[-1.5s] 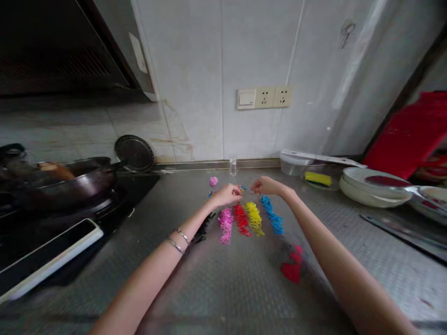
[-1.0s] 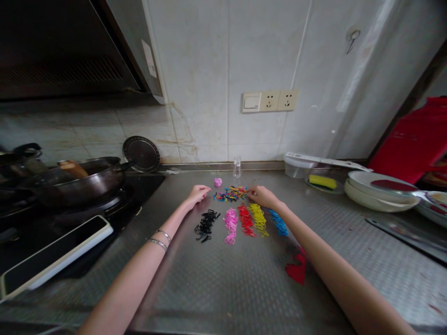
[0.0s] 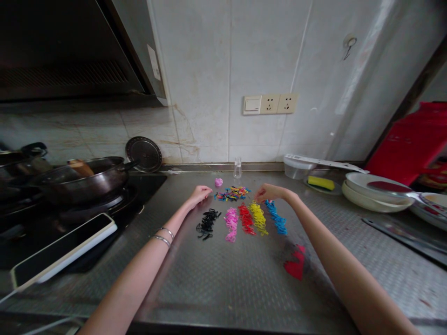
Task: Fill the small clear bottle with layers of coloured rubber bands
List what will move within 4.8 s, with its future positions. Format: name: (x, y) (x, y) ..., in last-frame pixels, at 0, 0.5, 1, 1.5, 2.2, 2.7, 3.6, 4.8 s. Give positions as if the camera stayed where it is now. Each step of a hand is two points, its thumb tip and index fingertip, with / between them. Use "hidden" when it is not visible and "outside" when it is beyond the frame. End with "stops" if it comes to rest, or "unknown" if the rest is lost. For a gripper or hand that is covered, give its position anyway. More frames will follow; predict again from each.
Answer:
blue rubber band: hidden hidden hidden (246, 194) (268, 194) hidden hidden hidden
blue rubber band: hidden hidden hidden hidden hidden (215, 196) (263, 200) hidden
left hand: (212, 190)/(213, 193) (212, 191)/(213, 193) (212, 192)/(213, 193) (212, 192)/(213, 193) (213, 197)/(216, 196) (214, 197)/(216, 196) (261, 202)/(264, 202) (220, 201)/(220, 200)
right hand: (259, 202)/(256, 203) (254, 195)/(250, 196) (247, 197)/(244, 197) (249, 195)/(247, 196) (273, 194)/(268, 194) (273, 192)/(269, 191) (274, 189)/(271, 190) (246, 195)/(244, 197)

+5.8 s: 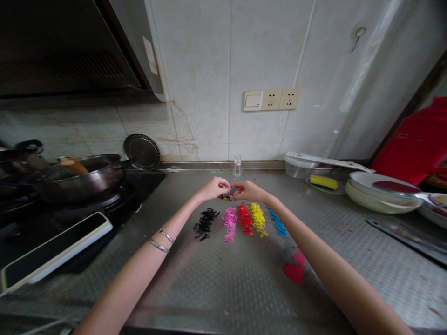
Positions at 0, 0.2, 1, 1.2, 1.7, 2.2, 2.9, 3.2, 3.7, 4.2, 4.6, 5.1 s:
blue rubber band: (231, 190) (233, 190) (261, 199) (275, 206) hidden hidden hidden hidden hidden hidden hidden hidden
blue rubber band: hidden hidden hidden hidden hidden hidden (245, 195) (264, 194) hidden hidden hidden hidden
blue rubber band: hidden hidden hidden hidden hidden hidden hidden hidden hidden hidden (247, 186) (261, 192)
left hand: (230, 191)/(231, 192) (231, 191)/(231, 193) (259, 202)/(260, 204) (275, 210)/(276, 208) (223, 185)/(223, 188) (211, 189)/(212, 192) stops
right hand: (233, 198)/(229, 192) (238, 193)/(238, 196) (276, 186)/(270, 183) (274, 184)/(270, 182) (269, 183)/(263, 183) (244, 197)/(246, 198) (249, 196)/(248, 197) (266, 194)/(265, 196) (257, 187)/(251, 182) (252, 189)/(246, 184) (253, 189)/(246, 184) (268, 195)/(260, 191)

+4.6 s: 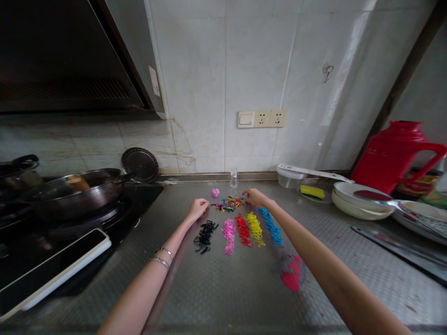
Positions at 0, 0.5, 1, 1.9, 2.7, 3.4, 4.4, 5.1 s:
blue rubber band: (244, 197) (258, 203) hidden hidden hidden hidden hidden hidden
blue rubber band: hidden hidden hidden (222, 200) (266, 214) hidden hidden hidden
left hand: (209, 203)/(210, 206) (209, 203)/(210, 206) (209, 204)/(211, 206) (222, 200)/(224, 200) (264, 217)/(268, 217) (214, 198)/(214, 200) (205, 199)/(205, 203) (204, 199)/(205, 203)
right hand: (250, 200)/(243, 196) (264, 206)/(257, 202) (275, 215)/(268, 211) (276, 214)/(271, 214) (283, 211)/(276, 209) (281, 213)/(274, 212) (248, 199)/(246, 194) (246, 199)/(244, 199)

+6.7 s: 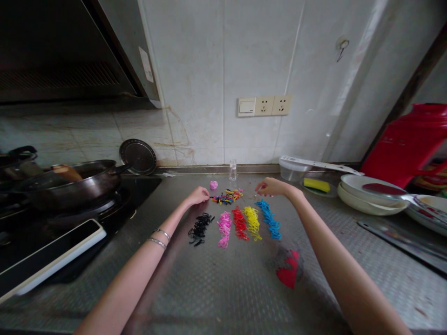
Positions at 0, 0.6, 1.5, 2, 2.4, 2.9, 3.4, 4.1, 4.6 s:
black rubber band: (211, 197) (205, 207) (202, 210) (202, 210) (202, 210) (202, 210) hidden hidden hidden
black rubber band: hidden hidden (223, 201) (217, 201) (200, 221) hidden hidden hidden hidden
black rubber band: hidden hidden hidden hidden hidden hidden (218, 200) (212, 195) (201, 210)
left hand: (209, 199)/(210, 199) (201, 205)/(202, 203) (203, 198)/(201, 202) (200, 197)/(201, 201) (198, 196)/(199, 201) (208, 197)/(208, 197) (217, 200)/(219, 200) (211, 196)/(211, 196) (201, 209)/(201, 210)
right hand: (260, 194)/(256, 194) (242, 198)/(239, 200) (227, 204)/(224, 202) (221, 205)/(216, 202) (204, 224)/(199, 220) (241, 201)/(238, 199) (243, 203)/(240, 202) (243, 206)/(239, 205) (237, 210)/(234, 208)

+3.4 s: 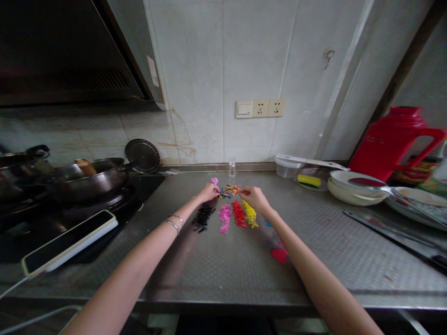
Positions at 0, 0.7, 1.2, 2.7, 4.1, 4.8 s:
black rubber band: (219, 194) (213, 189) (204, 202) hidden hidden hidden
left hand: (218, 194)/(220, 194) (212, 189)/(213, 189) (204, 201)/(204, 201) (198, 200)/(199, 204) (205, 197)/(206, 199) (215, 195)/(214, 196)
right hand: (241, 194)/(238, 194) (241, 197)/(238, 197) (236, 201)/(233, 200) (217, 196)/(218, 195) (236, 193)/(233, 193) (243, 195)/(240, 194)

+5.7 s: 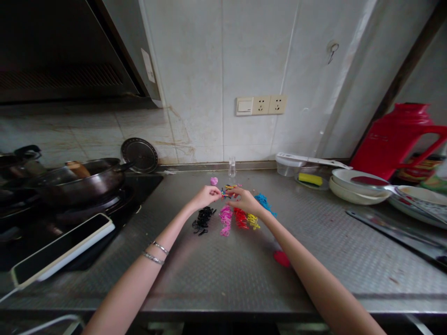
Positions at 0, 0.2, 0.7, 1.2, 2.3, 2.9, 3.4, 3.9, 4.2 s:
left hand: (221, 196)/(222, 197) (224, 198)/(225, 199) (220, 200)/(219, 202) (217, 198)/(218, 200) (205, 194)/(204, 197) (205, 195)/(206, 196) (221, 197)/(222, 195) (221, 196)/(222, 195) (218, 193)/(219, 193)
right hand: (228, 202)/(225, 194) (226, 203)/(223, 200) (238, 196)/(237, 197) (240, 197)/(239, 199) (234, 194)/(232, 194) (241, 200)/(237, 201) (244, 199)/(240, 198) (246, 197)/(242, 197) (246, 196)/(242, 195)

